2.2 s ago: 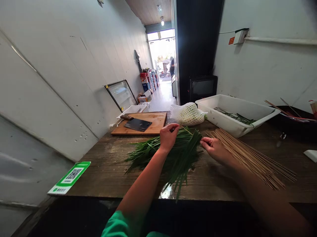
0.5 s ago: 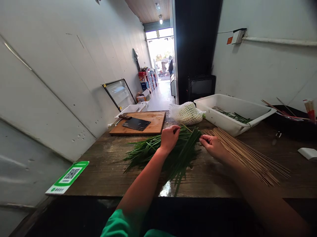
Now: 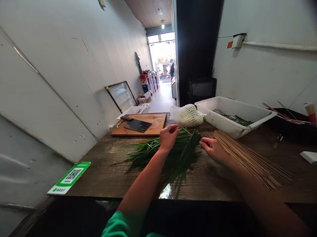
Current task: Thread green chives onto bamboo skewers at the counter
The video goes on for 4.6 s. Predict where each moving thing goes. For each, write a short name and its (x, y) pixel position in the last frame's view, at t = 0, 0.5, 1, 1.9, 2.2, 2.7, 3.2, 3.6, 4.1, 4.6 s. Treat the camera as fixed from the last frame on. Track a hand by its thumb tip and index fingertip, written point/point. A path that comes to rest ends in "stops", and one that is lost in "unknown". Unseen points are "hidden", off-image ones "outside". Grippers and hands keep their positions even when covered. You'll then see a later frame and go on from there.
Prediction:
green chive stalk: hidden hidden hidden hidden (181, 135) (179, 129) (180, 126) (178, 127) (179, 128) (188, 132)
left hand: (180, 130)/(179, 127) (179, 128)/(179, 127) (180, 129)/(180, 128) (181, 137)/(181, 135) (181, 138)/(182, 138) (179, 129)/(181, 129) (180, 127)/(182, 125) (179, 126)/(182, 129) (180, 127)/(182, 128) (188, 133)/(191, 132)

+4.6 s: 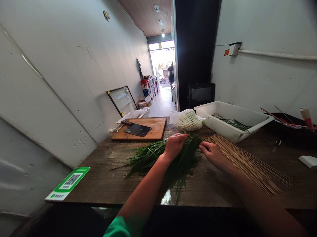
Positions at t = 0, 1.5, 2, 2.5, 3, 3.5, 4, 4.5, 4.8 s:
green chive stalk: hidden (182, 139) (182, 138) (179, 133) (174, 133) (175, 132) hidden hidden hidden
left hand: (187, 138)/(190, 137) (182, 142)/(182, 144) (184, 138)/(182, 140) (179, 134)/(179, 131) (175, 133)/(177, 129) (178, 134)/(180, 131) (180, 141)/(181, 142) (180, 137)/(181, 137) (177, 135)/(179, 131)

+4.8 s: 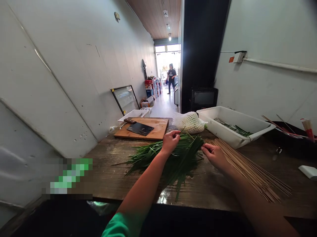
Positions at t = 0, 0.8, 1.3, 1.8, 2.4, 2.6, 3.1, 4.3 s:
green chive stalk: (180, 134) (177, 131) (182, 132) (181, 132) (183, 133) (192, 140) hidden hidden
left hand: (179, 136)/(181, 133) (179, 130)/(182, 130) (182, 134)/(185, 132) (182, 133)/(185, 132) (181, 136)/(185, 132) (189, 142)/(194, 140) (181, 145)/(182, 144) (180, 143)/(181, 144)

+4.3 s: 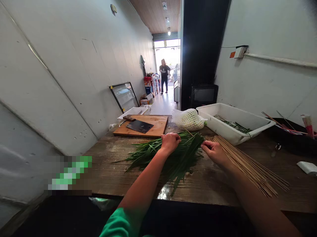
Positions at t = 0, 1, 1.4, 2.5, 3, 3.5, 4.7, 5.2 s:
green chive stalk: (179, 138) (180, 131) (180, 131) (192, 139) hidden hidden hidden hidden
green chive stalk: hidden hidden hidden hidden hidden (181, 139) (180, 134) (180, 133)
left hand: (179, 140)/(180, 141) (180, 131)/(182, 131) (180, 132)/(182, 130) (192, 140)/(195, 139) (182, 144)/(182, 143) (182, 144)/(181, 142) (180, 133)/(182, 134) (180, 132)/(182, 132)

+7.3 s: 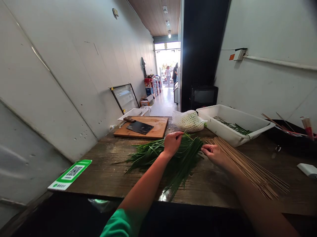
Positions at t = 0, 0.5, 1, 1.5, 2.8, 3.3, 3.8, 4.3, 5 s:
bamboo skewer threaded with chives: (196, 142) (197, 141) (198, 139) (197, 140) (197, 141) (197, 141) (197, 141) (209, 124) (205, 141)
green chive stalk: (183, 134) (189, 141) hidden hidden hidden hidden hidden hidden hidden
green chive stalk: hidden hidden hidden (186, 139) (182, 132) (182, 132) (190, 138) hidden hidden
left hand: (181, 135)/(185, 134) (189, 144)/(190, 139) (181, 140)/(185, 132) (187, 138)/(188, 139) (182, 133)/(183, 130) (181, 134)/(183, 130) (188, 139)/(192, 137) (193, 148)/(193, 147) (186, 144)/(187, 145)
right hand: (201, 148)/(200, 155) (201, 148)/(199, 153) (202, 146)/(201, 150) (201, 146)/(199, 150) (201, 147)/(199, 152) (201, 147)/(200, 152) (201, 147)/(199, 151) (213, 130)/(209, 130) (210, 146)/(209, 148)

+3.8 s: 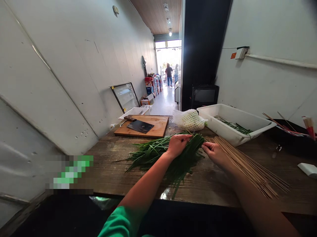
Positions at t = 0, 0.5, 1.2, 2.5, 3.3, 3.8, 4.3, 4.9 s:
bamboo skewer threaded with chives: (197, 140) (209, 123) (206, 140) (201, 138) (201, 137) (199, 138) (197, 140) (197, 140)
green chive stalk: hidden hidden hidden (192, 142) (188, 138) (183, 134) stops
left hand: (188, 138)/(192, 136) (194, 147)/(194, 146) (187, 143)/(187, 144) (192, 143)/(194, 141) (189, 142)/(190, 138) (185, 133)/(183, 132) stops
right hand: (201, 146)/(199, 150) (213, 129)/(209, 129) (210, 145)/(210, 147) (206, 139)/(210, 147) (206, 138)/(212, 147) (204, 141)/(208, 149) (202, 142)/(207, 151) (201, 143)/(207, 151)

